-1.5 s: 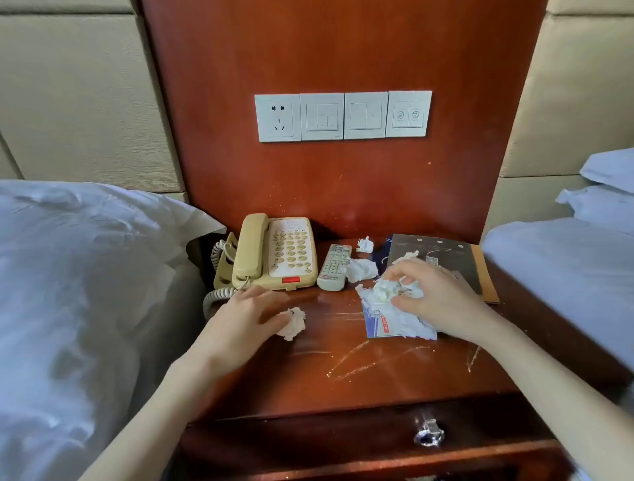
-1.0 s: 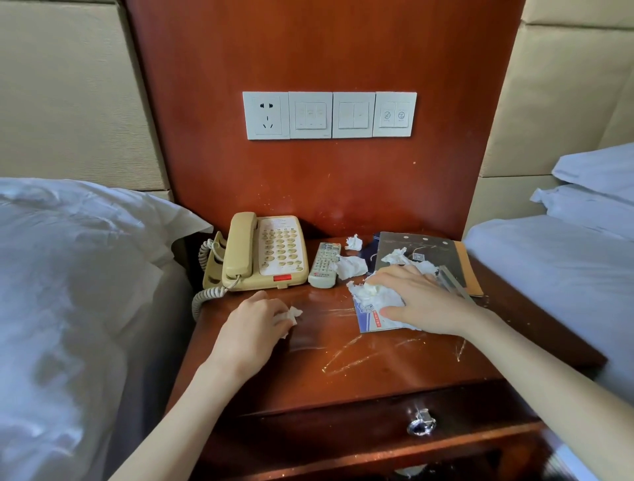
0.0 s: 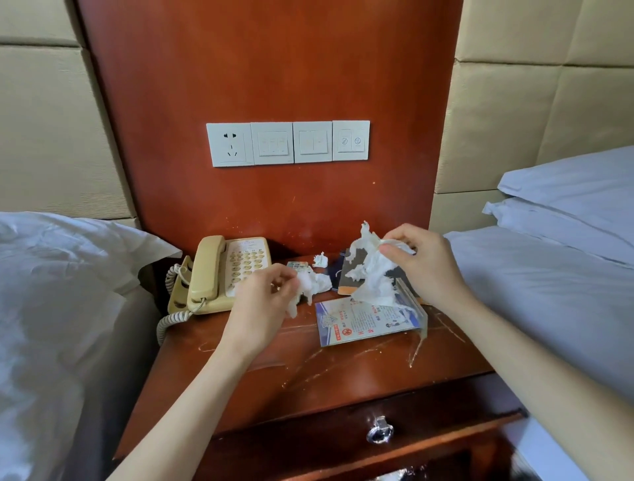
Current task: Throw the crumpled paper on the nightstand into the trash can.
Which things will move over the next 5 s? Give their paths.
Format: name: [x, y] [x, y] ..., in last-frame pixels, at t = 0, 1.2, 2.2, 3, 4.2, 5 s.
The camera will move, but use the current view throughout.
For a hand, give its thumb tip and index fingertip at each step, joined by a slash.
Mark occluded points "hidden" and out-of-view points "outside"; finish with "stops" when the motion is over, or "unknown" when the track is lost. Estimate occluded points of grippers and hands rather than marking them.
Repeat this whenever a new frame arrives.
small crumpled white tissue: [301, 289] outside outside stops
large crumpled white tissue: [371, 256] outside outside stops
torn crumpled white tissue: [376, 292] [376, 292] [376, 292] [376, 292] [376, 291] [390, 290]
left hand: [295, 275]/[301, 281] outside [478, 447]/[503, 465] [332, 290]/[337, 299] [309, 288]/[315, 277] [315, 265]/[323, 267]
right hand: [380, 244]/[378, 245] outside [561, 480]/[559, 476] [411, 299]/[401, 295] [368, 291]/[364, 292] [377, 280]/[374, 278]

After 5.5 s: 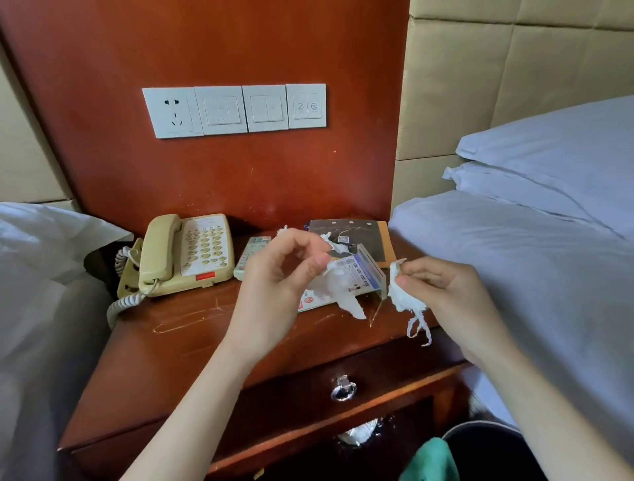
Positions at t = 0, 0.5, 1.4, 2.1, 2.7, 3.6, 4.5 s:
flat crumpled white tissue: [342, 293] [463, 404] outside hidden hidden hidden hidden
torn crumpled white tissue: [407, 296] [498, 400] outside stops
tiny white paper wad: [282, 231] [282, 231] [282, 231] [282, 231] [282, 231] [282, 219] [319, 256]
twisted white tissue scrap: [334, 244] [334, 244] [334, 244] [334, 244] [334, 244] [328, 240] [383, 251]
left hand: [327, 256]/[329, 255] [448, 376]/[457, 373] [451, 389]/[456, 382] [299, 227]/[304, 238] [280, 226]/[282, 203] [273, 215]/[283, 219] [319, 254]/[324, 261]
right hand: [394, 278]/[389, 272] [488, 390]/[485, 387] [517, 428]/[508, 420] [381, 244]/[369, 243] [318, 242]/[311, 220] [336, 232]/[326, 231] [385, 254]/[381, 247]

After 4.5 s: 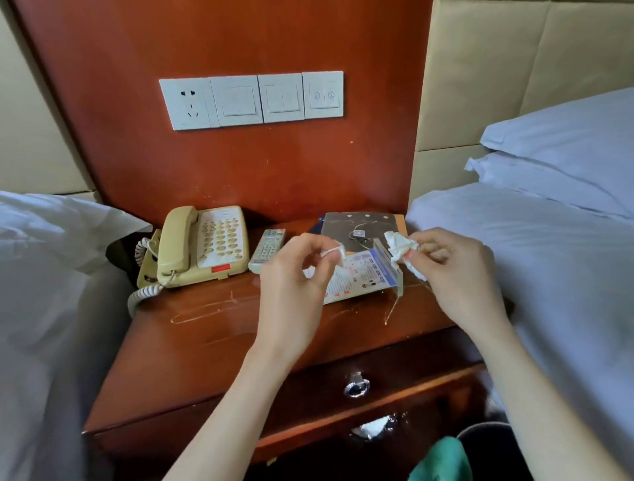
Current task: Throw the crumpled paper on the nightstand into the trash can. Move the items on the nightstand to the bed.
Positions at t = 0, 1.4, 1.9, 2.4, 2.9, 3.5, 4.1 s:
acrylic sign stand with blue and white card: [357, 275] [357, 275] [357, 275] [357, 275] [354, 276] [359, 269] [448, 212]
left hand: [335, 250]/[340, 258] [483, 459]/[496, 456] [414, 368]/[432, 367] [335, 291]/[337, 277] [345, 303]/[331, 252] [346, 291]/[335, 246] [437, 235]/[419, 197]
right hand: [403, 251]/[399, 244] [555, 475]/[543, 455] [485, 369]/[478, 363] [410, 272]/[402, 268] [377, 264]/[384, 254] [392, 250]/[402, 264] [471, 199]/[463, 207]

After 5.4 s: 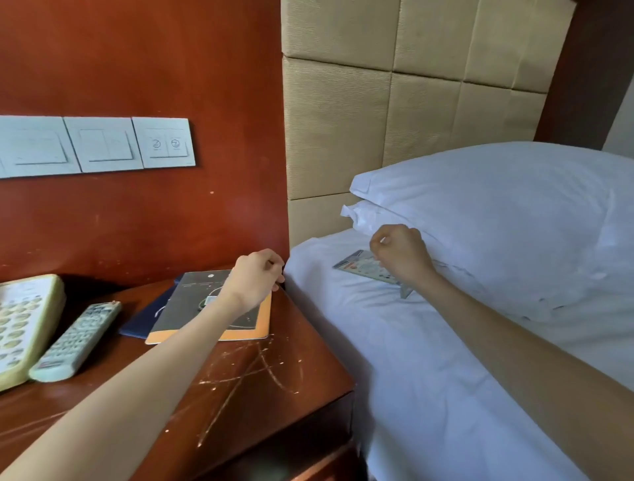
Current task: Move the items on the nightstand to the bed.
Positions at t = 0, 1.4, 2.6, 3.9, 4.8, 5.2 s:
grey remote control: [76, 340] [66, 368] [296, 258] [346, 252] [341, 262] [341, 262]
left hand: [272, 261]/[283, 266] [110, 334]/[94, 305] [248, 260]/[249, 242] [276, 275]/[284, 274] [241, 256]/[249, 258] [181, 273]/[190, 270]
right hand: [377, 244]/[369, 250] [169, 285]/[166, 277] [319, 275]/[332, 249] [371, 252]/[391, 264] [359, 243]/[359, 236] [260, 273]/[260, 260]

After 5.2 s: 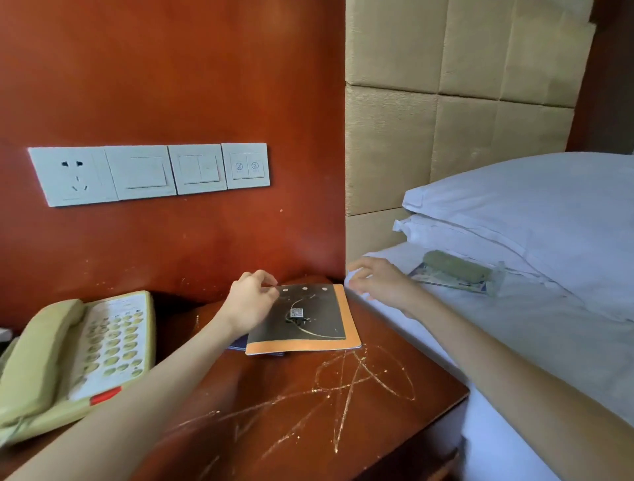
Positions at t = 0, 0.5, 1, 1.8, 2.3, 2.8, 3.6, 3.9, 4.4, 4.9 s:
dark grey booklet with orange border: [302, 317] [303, 317] [304, 302] [414, 222] [464, 253] [465, 265] stops
navy blue notepad holder: [239, 343] [239, 343] [239, 343] [239, 343] [239, 343] [239, 343] [239, 343] [239, 343] [239, 343] [262, 310]
left hand: [271, 285]/[276, 283] [251, 302]/[252, 297] [269, 299]/[263, 276] [365, 233]/[381, 206] [408, 260]/[414, 251] [407, 262]/[421, 262] [298, 243]/[314, 254] [247, 284]/[257, 290] [229, 308]/[228, 308] [228, 313]/[231, 314]
right hand: [348, 283]/[343, 271] [335, 302]/[335, 293] [340, 299]/[340, 290] [470, 236]/[457, 211] [522, 264]/[517, 251] [524, 260]/[519, 259] [387, 254]/[381, 252] [331, 280]/[327, 276] [292, 310]/[292, 304] [301, 305]/[304, 296]

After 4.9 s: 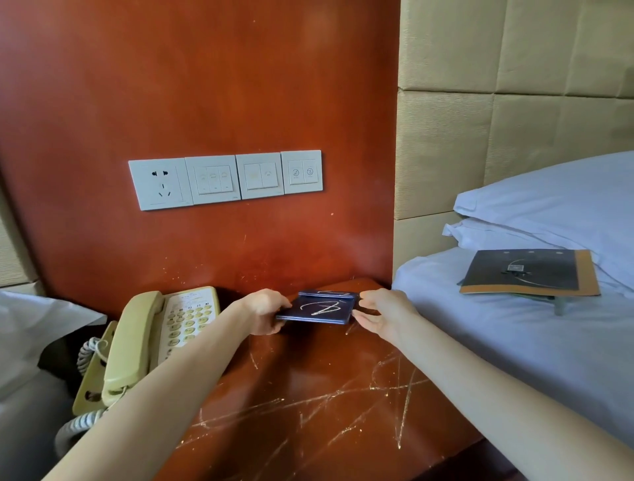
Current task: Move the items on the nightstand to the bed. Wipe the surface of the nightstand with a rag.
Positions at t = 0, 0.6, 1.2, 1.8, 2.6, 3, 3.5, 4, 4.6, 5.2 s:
navy blue notepad holder: [319, 307] [379, 252] [496, 233] [528, 266] [540, 263] [540, 263] [540, 263] [540, 263] hidden hidden
left hand: [287, 309]/[290, 310] [343, 264]/[358, 249] [456, 249]/[469, 243] [487, 266]/[496, 275] [425, 276]/[445, 284] [298, 313]/[320, 324] [271, 379]/[298, 397] outside outside outside
right hand: [357, 304]/[358, 296] [407, 269]/[414, 249] [535, 238]/[544, 224] [578, 268]/[576, 256] [502, 262]/[495, 253] [370, 301]/[363, 299] [364, 380]/[357, 377] outside outside outside

